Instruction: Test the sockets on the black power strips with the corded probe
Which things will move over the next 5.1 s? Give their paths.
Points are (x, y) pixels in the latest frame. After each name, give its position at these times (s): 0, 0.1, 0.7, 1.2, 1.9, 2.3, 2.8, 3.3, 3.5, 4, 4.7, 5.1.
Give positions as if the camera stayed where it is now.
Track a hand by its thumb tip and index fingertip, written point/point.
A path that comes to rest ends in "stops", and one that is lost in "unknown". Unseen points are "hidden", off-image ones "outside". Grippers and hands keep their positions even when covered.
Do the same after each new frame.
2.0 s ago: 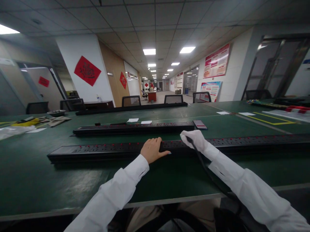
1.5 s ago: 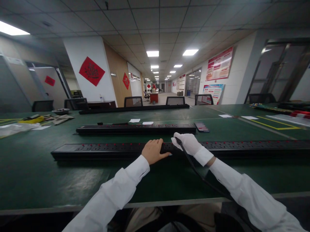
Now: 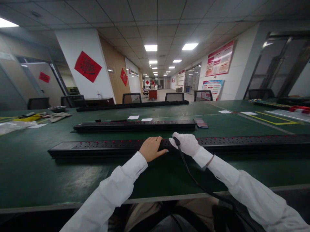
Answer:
left hand: (168, 150)/(163, 141) (168, 150)/(163, 141) (168, 150)/(163, 141) (165, 148)/(158, 136) (165, 149)/(155, 141) stops

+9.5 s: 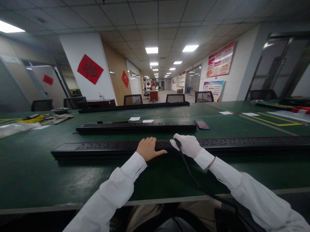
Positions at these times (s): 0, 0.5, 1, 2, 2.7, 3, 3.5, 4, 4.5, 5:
black corded test plug: (178, 144) (178, 144) (178, 144) (178, 144) (178, 143) (178, 144) (186, 138) (197, 131) (185, 140) (185, 140)
long black power strip: (171, 147) (171, 147) (171, 147) (171, 147) (171, 147) (171, 147) (175, 146) (187, 146) stops
left hand: (166, 150)/(156, 142) (166, 150)/(156, 142) (166, 151)/(156, 142) (166, 150)/(156, 143) (166, 150)/(157, 142) (166, 151)/(157, 142) (166, 151)/(159, 138) (166, 149)/(161, 137) (166, 149)/(161, 137) (164, 149)/(158, 137)
right hand: (173, 140)/(177, 140) (173, 140)/(177, 140) (173, 140)/(177, 140) (173, 140)/(177, 140) (172, 140)/(177, 140) (173, 140)/(177, 140) (183, 137)/(185, 141) (194, 124)/(190, 127) (183, 138)/(184, 141) (182, 138)/(183, 140)

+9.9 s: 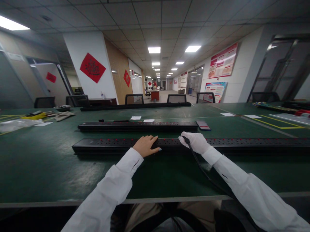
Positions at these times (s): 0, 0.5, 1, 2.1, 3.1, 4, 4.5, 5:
right hand: (184, 139)/(185, 141) (184, 139)/(185, 141) (183, 139)/(184, 140) (182, 139)/(184, 140) (183, 138)/(184, 140) (182, 138)/(184, 139) (182, 130)/(181, 133) unknown

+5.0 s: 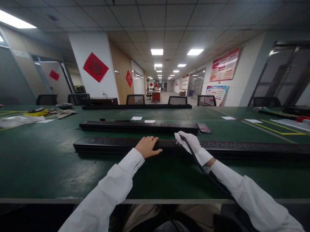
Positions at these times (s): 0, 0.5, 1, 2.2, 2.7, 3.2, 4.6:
black corded test plug: (184, 141) (178, 144) (188, 142) (191, 141) stops
long black power strip: (189, 148) (189, 148) (193, 148) (199, 149) stops

